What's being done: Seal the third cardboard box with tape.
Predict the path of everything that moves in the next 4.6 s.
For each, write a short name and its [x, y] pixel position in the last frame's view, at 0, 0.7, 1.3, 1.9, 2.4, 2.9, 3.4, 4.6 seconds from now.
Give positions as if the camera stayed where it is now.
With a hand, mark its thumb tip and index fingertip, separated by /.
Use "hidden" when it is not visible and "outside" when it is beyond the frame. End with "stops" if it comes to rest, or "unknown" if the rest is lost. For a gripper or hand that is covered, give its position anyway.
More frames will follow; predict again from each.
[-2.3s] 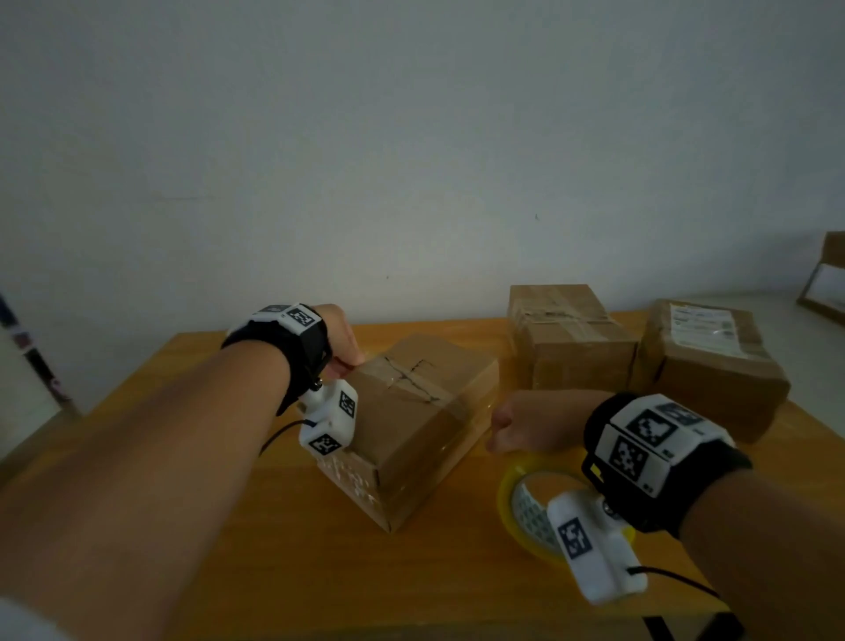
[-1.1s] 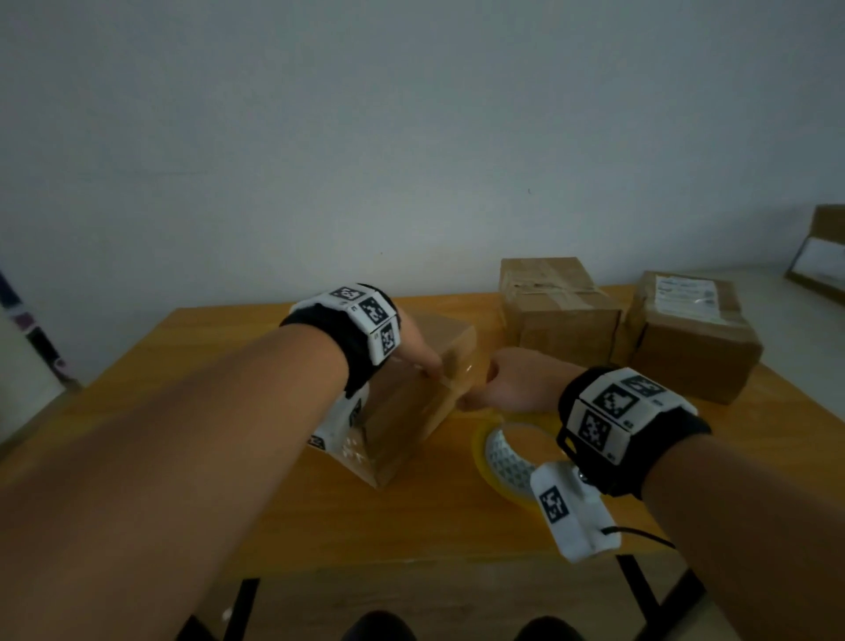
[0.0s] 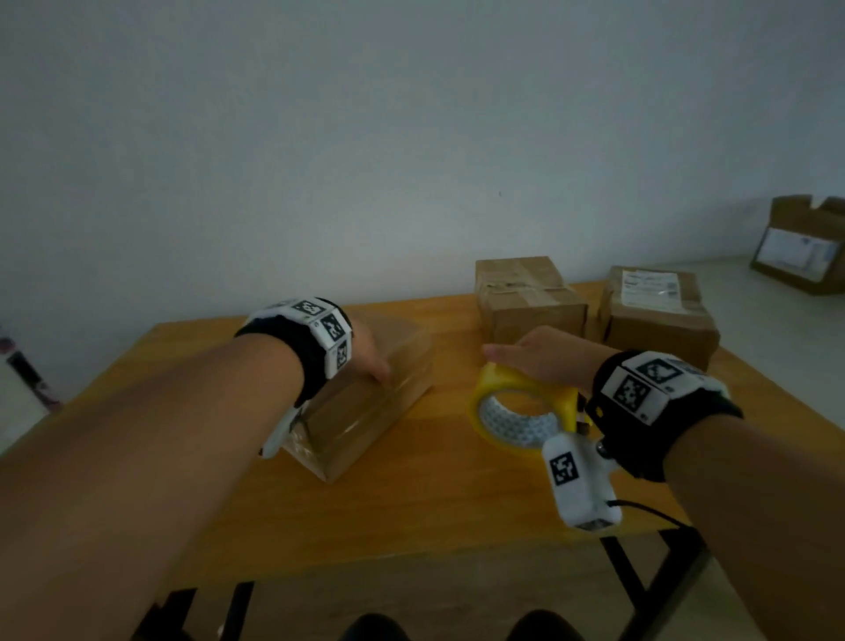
yellowish packing tape roll: [523, 407] [476, 333] [460, 329] [434, 324] [419, 323] [425, 321] [426, 316] [404, 332]
left hand: [395, 384]/[363, 352] [457, 291]/[461, 312] [453, 286]/[457, 304] [420, 269]/[430, 299] [394, 290]/[421, 298] [408, 254]/[427, 281] [405, 252]/[411, 284] [417, 264]/[415, 280]
right hand: [478, 347]/[532, 366] [487, 264]/[456, 294] [470, 273]/[451, 290] [455, 268]/[446, 268] [452, 291]/[438, 276] [443, 271]/[441, 267] [441, 280]/[440, 262] [417, 298]/[421, 300]

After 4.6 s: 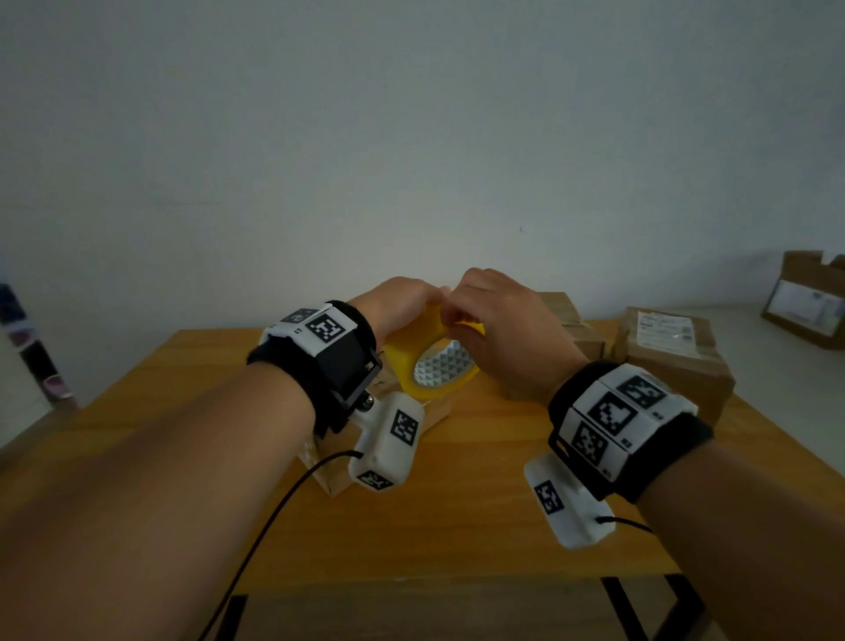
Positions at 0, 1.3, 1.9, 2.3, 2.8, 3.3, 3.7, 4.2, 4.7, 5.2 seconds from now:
yellowish packing tape roll: [433, 357] [436, 364] [435, 368] [430, 371] [430, 369] [428, 364] [424, 357] [416, 358] stops
left hand: [449, 293]/[444, 308] [445, 304]/[447, 321] [426, 318]/[437, 319] [428, 322]/[437, 338] [422, 321]/[433, 327] [429, 315]/[439, 326] [439, 297]/[434, 317] [439, 289]/[420, 321] [439, 290]/[420, 309] [440, 302]/[423, 327]
right hand: [449, 326]/[452, 328] [454, 332]/[454, 330] [435, 336]/[444, 330] [442, 342]/[449, 337] [441, 340]/[442, 334] [449, 341]/[450, 341] [452, 338]/[455, 343] [455, 341]/[463, 341] [451, 335]/[452, 342] [456, 353]/[454, 356]

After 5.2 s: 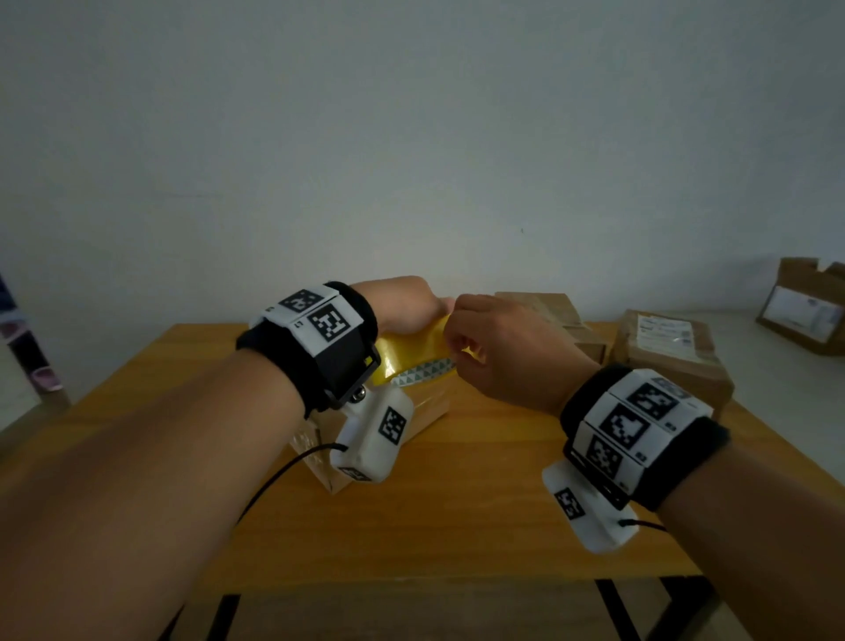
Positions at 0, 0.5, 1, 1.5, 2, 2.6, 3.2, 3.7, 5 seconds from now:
yellowish packing tape roll: [420, 354] [423, 363] [438, 385] [452, 350] [465, 359] [475, 359] [481, 344] [507, 312] [492, 375]
left hand: [445, 301]/[427, 326] [462, 304]/[433, 339] [457, 315]/[451, 355] [441, 278]/[449, 321] [452, 317]/[439, 309] [439, 341]/[429, 343] [430, 313]/[432, 327] [448, 320]/[457, 331] [419, 277]/[418, 284]
right hand: [461, 353]/[459, 355] [458, 356]/[460, 352] [449, 351]/[456, 352] [448, 360]/[457, 327] [475, 343]/[485, 348] [483, 349]/[494, 331] [502, 331]/[500, 337] [522, 318]/[518, 321] [522, 290]/[511, 338]

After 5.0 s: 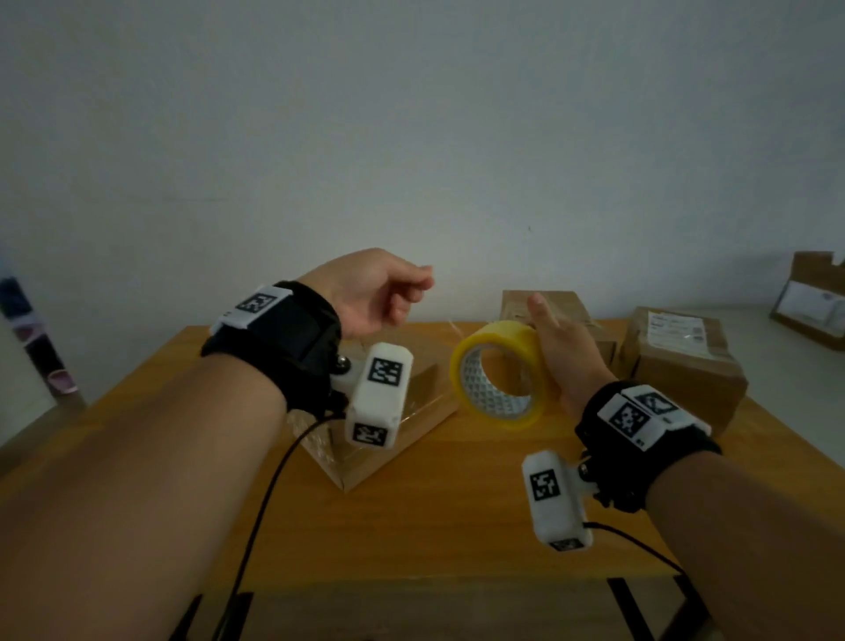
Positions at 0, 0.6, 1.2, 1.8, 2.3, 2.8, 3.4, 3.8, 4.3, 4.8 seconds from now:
yellowish packing tape roll: [502, 374] [495, 387] [493, 385] [467, 383] [473, 382] [470, 373] [476, 396] [477, 365] [469, 375] [500, 409]
left hand: [428, 277]/[427, 284] [424, 281]/[405, 293] [450, 318]/[452, 324] [430, 287]/[429, 308] [452, 378]/[443, 376] [416, 339]/[414, 342] [433, 287]/[433, 286] [363, 278]/[365, 281] [369, 267]/[371, 268] [409, 224]/[407, 220]
right hand: [531, 289]/[520, 337] [484, 324]/[480, 338] [501, 317]/[524, 341] [458, 389]/[472, 357] [451, 393]/[475, 366] [466, 375]/[482, 345] [468, 408]/[474, 363] [485, 367]/[505, 327] [442, 378]/[437, 335] [461, 396]/[490, 379]

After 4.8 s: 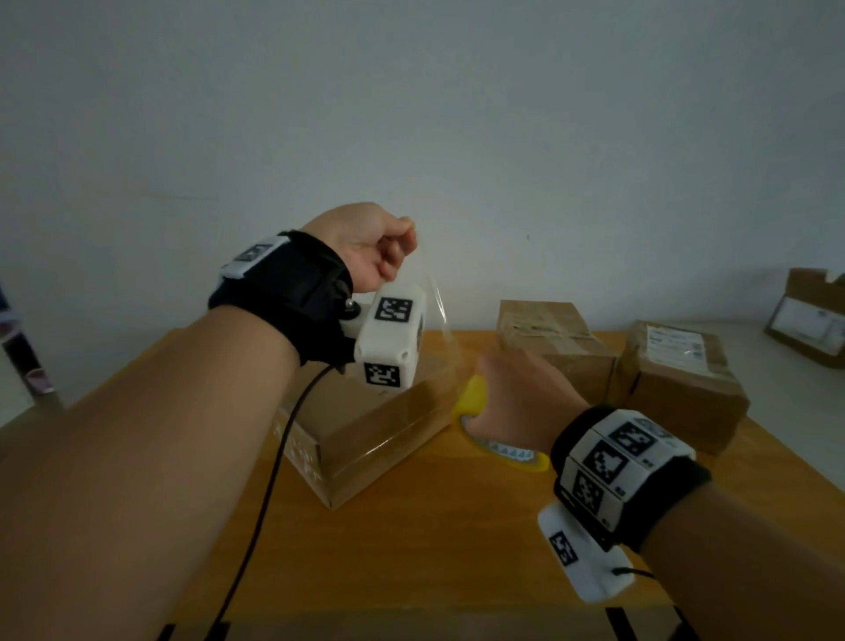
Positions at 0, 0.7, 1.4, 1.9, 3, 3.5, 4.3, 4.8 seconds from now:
yellowish packing tape roll: [499, 427] [469, 422] [463, 439] [467, 443] [475, 440] [470, 439] [471, 447] [463, 447]
left hand: [409, 231]/[407, 227] [319, 289]/[314, 299] [352, 348]/[330, 354] [356, 353]/[345, 347] [271, 290]/[262, 281] [367, 358]/[363, 354] [410, 443]/[392, 352] [391, 463]/[395, 350]
right hand: [459, 412]/[489, 395] [433, 400]/[405, 367] [426, 416]/[388, 378] [433, 419]/[395, 380] [447, 422]/[405, 394] [438, 422]/[404, 392] [435, 433]/[409, 396] [428, 434]/[400, 390]

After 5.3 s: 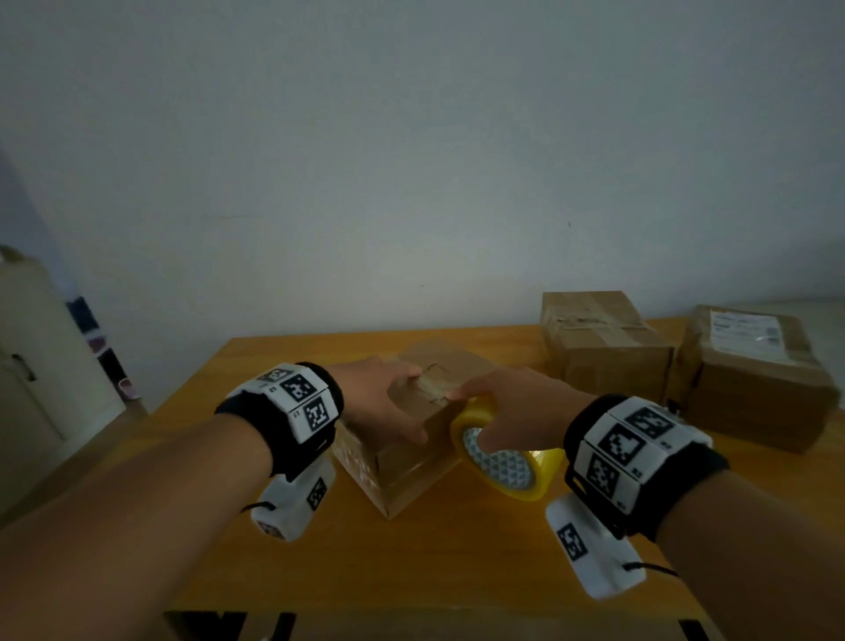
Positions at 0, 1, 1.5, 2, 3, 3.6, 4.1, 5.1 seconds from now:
brown cardboard box with clear tape: [412, 430] [403, 412] [420, 419] [412, 411] [408, 383] [403, 425] [417, 438] [391, 405]
yellowish packing tape roll: [506, 449] [432, 329] [439, 341] [486, 411] [461, 316] [410, 351] [408, 355] [466, 354]
left hand: [435, 441]/[421, 367] [420, 433]/[407, 344] [415, 432]/[425, 355] [412, 396]/[406, 332] [395, 340]/[390, 347] [393, 387]/[391, 363] [417, 440]/[411, 375] [391, 401]/[376, 400]
right hand: [474, 434]/[443, 389] [430, 324]/[452, 256] [423, 317]/[425, 277] [440, 373]/[439, 352] [459, 316]/[459, 245] [403, 349]/[405, 286] [407, 353]/[406, 303] [468, 350]/[455, 297]

